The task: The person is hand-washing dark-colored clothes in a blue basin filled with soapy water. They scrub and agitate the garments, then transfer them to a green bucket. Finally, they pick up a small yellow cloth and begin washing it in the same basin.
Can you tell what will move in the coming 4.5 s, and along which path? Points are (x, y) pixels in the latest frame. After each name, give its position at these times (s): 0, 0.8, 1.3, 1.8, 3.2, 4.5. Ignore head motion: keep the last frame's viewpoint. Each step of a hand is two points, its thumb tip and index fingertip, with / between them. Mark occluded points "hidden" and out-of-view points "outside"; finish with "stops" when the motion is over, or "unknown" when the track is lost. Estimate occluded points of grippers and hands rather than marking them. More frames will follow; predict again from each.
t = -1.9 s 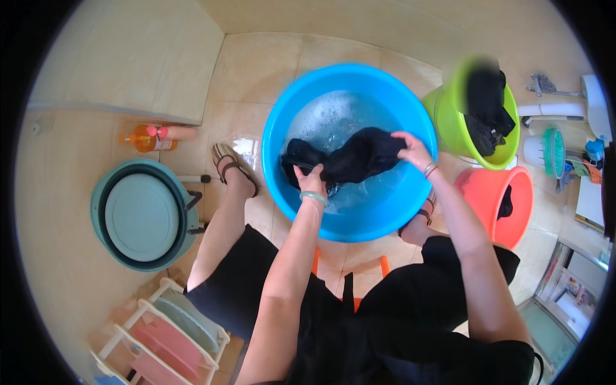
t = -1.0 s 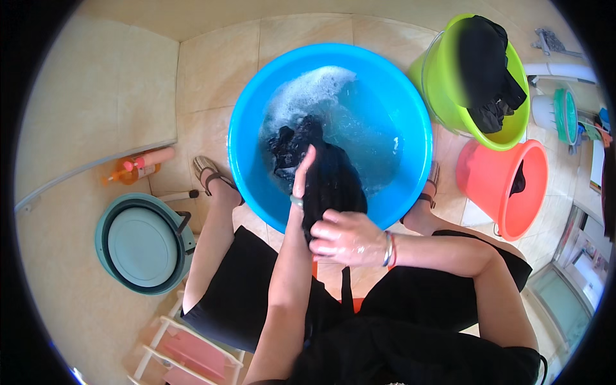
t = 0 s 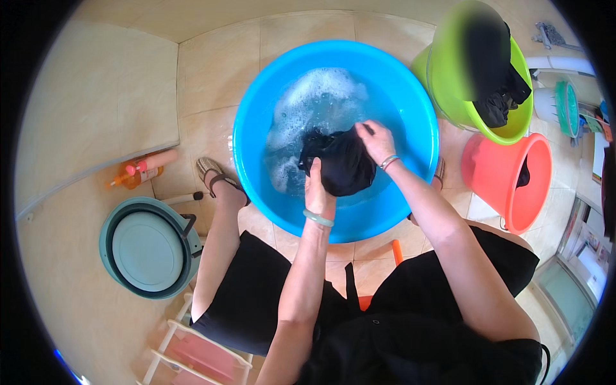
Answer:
black garment: (340, 161) (330, 187) (334, 166) (339, 158) (323, 166) (341, 205)
left hand: (314, 159)/(324, 151) (314, 156)/(337, 153) (313, 173)/(332, 166) (312, 159)/(316, 152) (309, 166)/(323, 160) (310, 156)/(345, 149)
right hand: (358, 124)/(363, 126) (329, 257)/(312, 250) (298, 218)/(303, 205) (371, 136)/(373, 129) (328, 157)/(335, 156) (362, 287)/(362, 292)

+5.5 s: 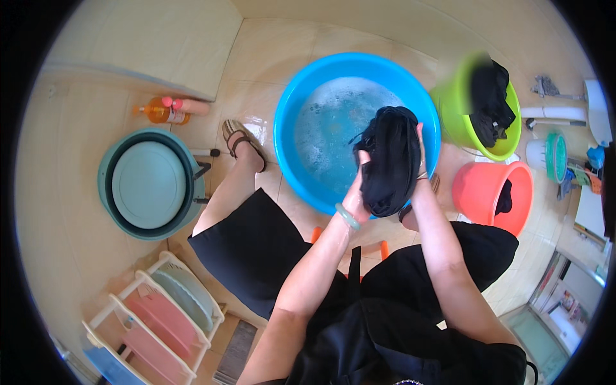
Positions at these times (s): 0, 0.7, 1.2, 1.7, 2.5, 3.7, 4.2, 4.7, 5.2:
black garment: (391, 161) (382, 144) (378, 143) (397, 157) (389, 156) (390, 152) (394, 144) (492, 102) (513, 122)
left hand: (362, 152)/(390, 155) (413, 172)/(364, 143) (408, 174)/(370, 135) (392, 156)/(410, 154) (387, 149)/(403, 149) (412, 173)/(378, 145) (400, 148)/(376, 132) (464, 121)/(453, 89) (498, 129)/(498, 96)
right hand: (415, 124)/(386, 119) (384, 118)/(384, 100) (384, 129)/(390, 94) (418, 87)/(397, 90) (406, 103)/(386, 109) (380, 116)/(385, 110) (413, 106)/(384, 111) (494, 101)/(474, 92) (510, 117)/(519, 117)

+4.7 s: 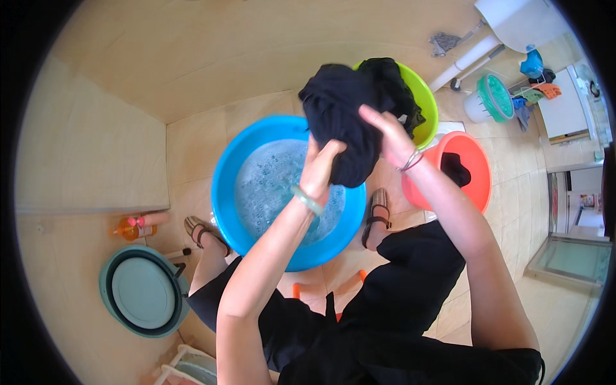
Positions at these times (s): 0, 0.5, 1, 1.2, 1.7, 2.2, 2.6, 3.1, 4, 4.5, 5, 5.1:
black garment: (343, 120) (417, 104) (404, 106) (399, 110) (402, 118) stops
small pale yellow cloth: hidden hidden hidden hidden hidden hidden hidden hidden hidden (151, 295) (282, 188) (285, 184)
small pale yellow cloth: hidden hidden hidden hidden hidden hidden hidden hidden hidden (150, 300) (225, 205) (228, 200)
left hand: (344, 146)/(329, 119) (406, 119)/(391, 89) (402, 144)/(398, 125) (382, 142)/(388, 123) (319, 131)/(324, 130) (128, 311)/(127, 289) outside unknown
right hand: (366, 108)/(350, 108) (416, 100)/(429, 91) (404, 125)/(413, 115) (398, 111)/(404, 100) (346, 133)/(354, 122) (130, 268)/(129, 278) outside unknown

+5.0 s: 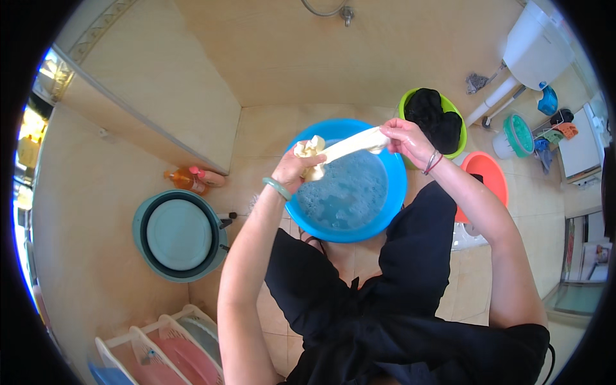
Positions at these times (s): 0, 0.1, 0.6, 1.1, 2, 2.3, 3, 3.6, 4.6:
small pale yellow cloth: (354, 144) (353, 148) (345, 169) (345, 193) (340, 180) (351, 188) (337, 187) hidden (336, 181)
small pale yellow cloth: (309, 151) (307, 154) (321, 169) (336, 178) hidden hidden hidden hidden hidden
left hand: (324, 156)/(319, 144) (322, 157)/(317, 147) (327, 172)/(323, 165) (337, 188)/(333, 175) (336, 170)/(346, 176) (336, 181)/(346, 179) (331, 181)/(340, 182) (331, 189)/(338, 190) (329, 183)/(334, 185)
right hand: (381, 126)/(382, 129) (379, 131)/(381, 135) (360, 168)/(362, 167) (354, 190)/(357, 184) (330, 191)/(329, 186) (340, 173)/(342, 176) (336, 186)/(336, 187) (331, 187)/(333, 188) (326, 187)/(331, 188)

